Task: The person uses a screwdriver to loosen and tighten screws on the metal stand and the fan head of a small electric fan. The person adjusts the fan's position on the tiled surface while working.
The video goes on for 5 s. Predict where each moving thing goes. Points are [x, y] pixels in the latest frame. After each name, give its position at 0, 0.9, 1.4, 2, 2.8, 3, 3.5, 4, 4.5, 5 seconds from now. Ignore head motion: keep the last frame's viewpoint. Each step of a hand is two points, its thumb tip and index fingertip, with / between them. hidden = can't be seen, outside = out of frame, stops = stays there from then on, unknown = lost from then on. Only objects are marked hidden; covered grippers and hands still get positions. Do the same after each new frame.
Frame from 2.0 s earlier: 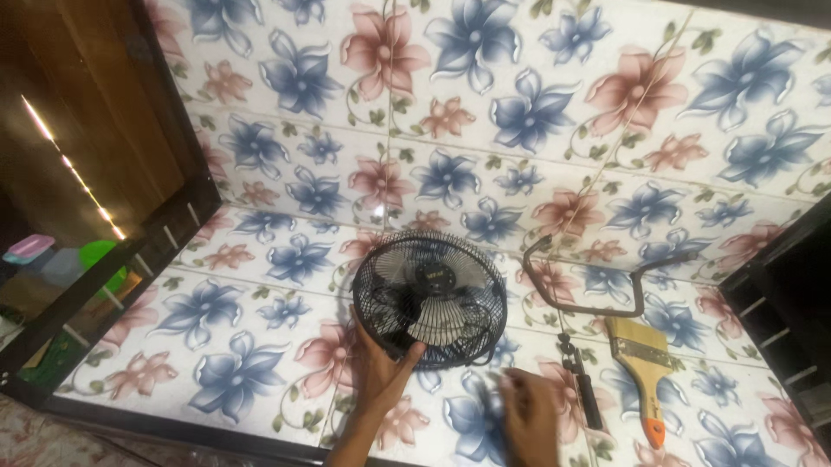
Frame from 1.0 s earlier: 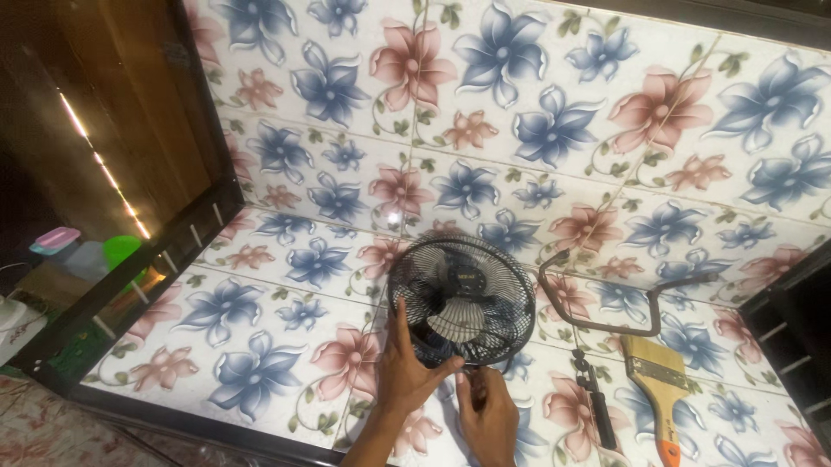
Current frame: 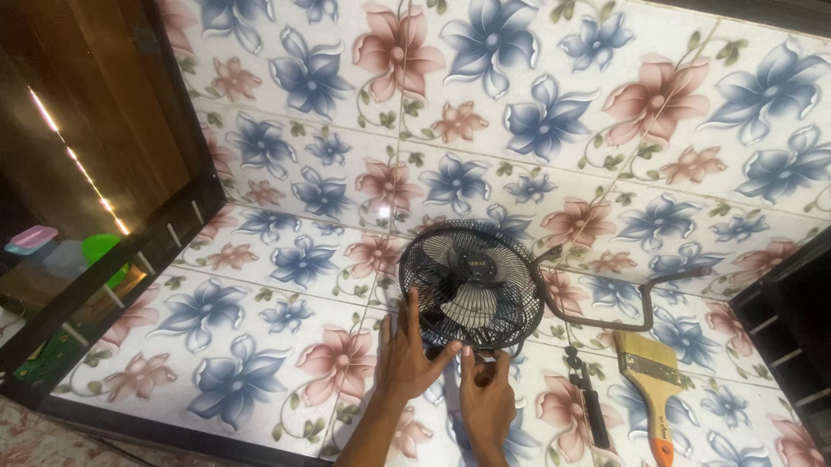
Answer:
black-handled screwdriver: [590, 402] [590, 402] [590, 402] [590, 402] [581, 405] [536, 385] [507, 351] [515, 356] stops
left hand: [461, 345]/[408, 287] [462, 347]/[410, 287] [464, 348]/[408, 292] [461, 345]/[407, 293] [473, 362]/[462, 305] [475, 365]/[469, 311] [475, 358]/[469, 309] [483, 362]/[483, 303] [487, 354]/[495, 298] [485, 352]/[494, 298]
right hand: [467, 351]/[488, 355] [469, 350]/[479, 374] [470, 348]/[481, 363] [504, 358]/[492, 363] [592, 399]/[595, 389] [538, 394]/[541, 385] [513, 362]/[522, 350] [515, 358]/[522, 356] [503, 356]/[516, 354] [503, 358]/[521, 360]

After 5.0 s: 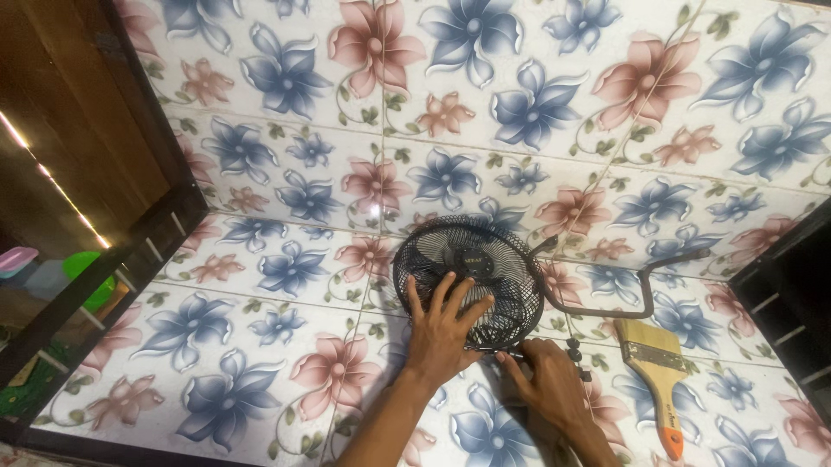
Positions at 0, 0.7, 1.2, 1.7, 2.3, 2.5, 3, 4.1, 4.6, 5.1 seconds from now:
right hand: [502, 359]/[521, 359] [500, 357]/[515, 359] [500, 359]/[515, 361] [499, 369]/[512, 355] [500, 372]/[516, 362] [500, 371]/[516, 360] [500, 371]/[516, 359] [503, 374]/[517, 368] [508, 375]/[519, 371] [511, 375]/[528, 374]

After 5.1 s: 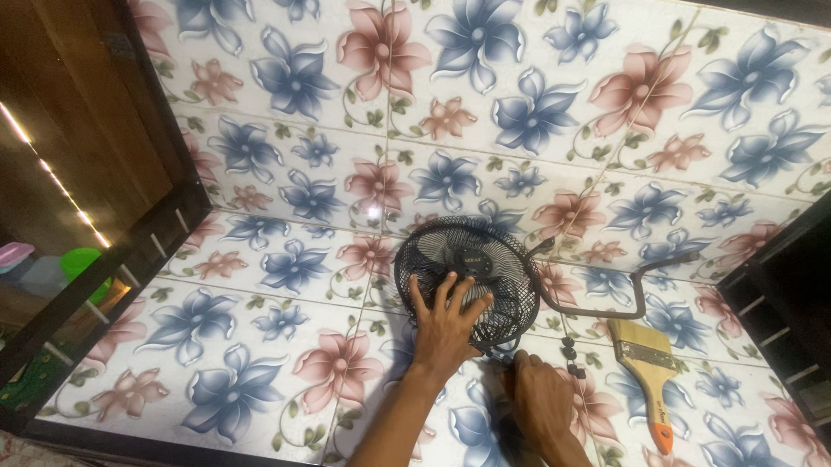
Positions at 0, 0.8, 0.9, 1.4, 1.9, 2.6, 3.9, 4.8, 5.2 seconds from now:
black-handled screwdriver: [508, 365] [507, 368] [507, 368] [509, 368] [508, 367] [507, 372] [504, 374] [496, 378] [498, 391]
right hand: [506, 372]/[522, 370] [503, 372]/[517, 368] [504, 373]/[513, 366] [507, 375]/[514, 351] [505, 376]/[509, 361] [502, 376]/[507, 367] [496, 378]/[505, 380] [495, 391]/[497, 381] [503, 405]/[509, 385]

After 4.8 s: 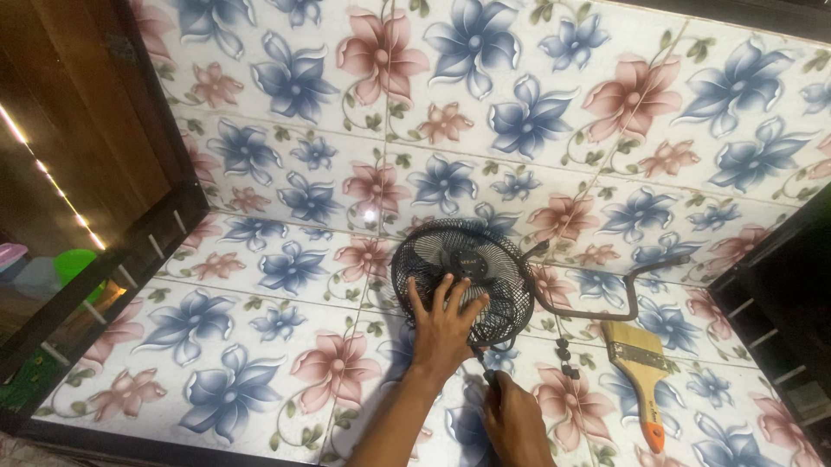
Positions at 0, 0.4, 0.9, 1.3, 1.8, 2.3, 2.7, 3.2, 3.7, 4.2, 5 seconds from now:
black-handled screwdriver: [491, 379] [493, 391] [496, 391] [498, 390] [496, 388] [497, 387] [501, 388] [497, 381] [509, 362] [509, 355] [507, 348]
left hand: [486, 352]/[484, 296] [487, 353]/[485, 296] [493, 373]/[485, 299] [485, 360]/[484, 300] [411, 338]/[430, 283] [480, 344]/[475, 295] [471, 358]/[491, 304] [458, 367]/[463, 292] [459, 364]/[463, 292] stops
right hand: [490, 392]/[492, 382] [497, 405]/[503, 386] [497, 402]/[504, 383] [497, 400]/[504, 383] [496, 400]/[503, 383] [498, 400]/[504, 385] [500, 402]/[507, 384] [494, 386]/[504, 386] [504, 363]/[512, 355] [505, 345]/[514, 349] [501, 342]/[507, 343]

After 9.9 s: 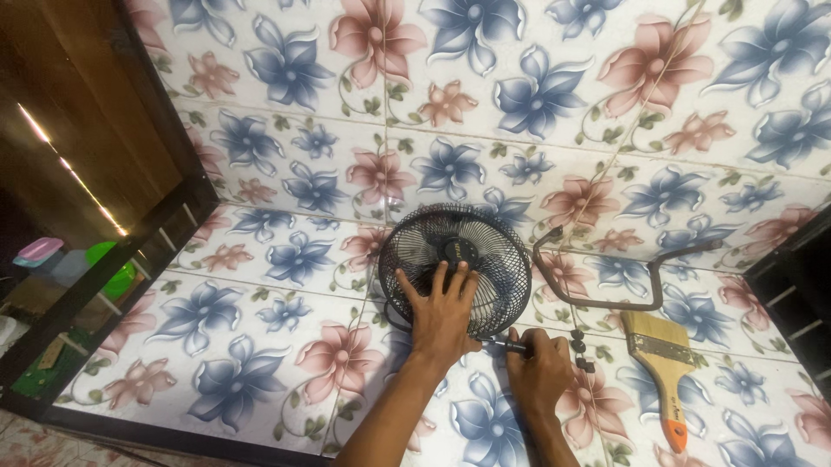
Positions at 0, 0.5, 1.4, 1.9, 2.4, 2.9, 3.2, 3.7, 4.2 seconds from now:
right hand: [508, 334]/[523, 346] [508, 336]/[522, 348] [509, 340]/[522, 353] [506, 345]/[521, 356] [511, 354]/[521, 348] [512, 354]/[521, 351] [510, 359]/[521, 353] [510, 363]/[521, 356] [508, 367]/[520, 360]

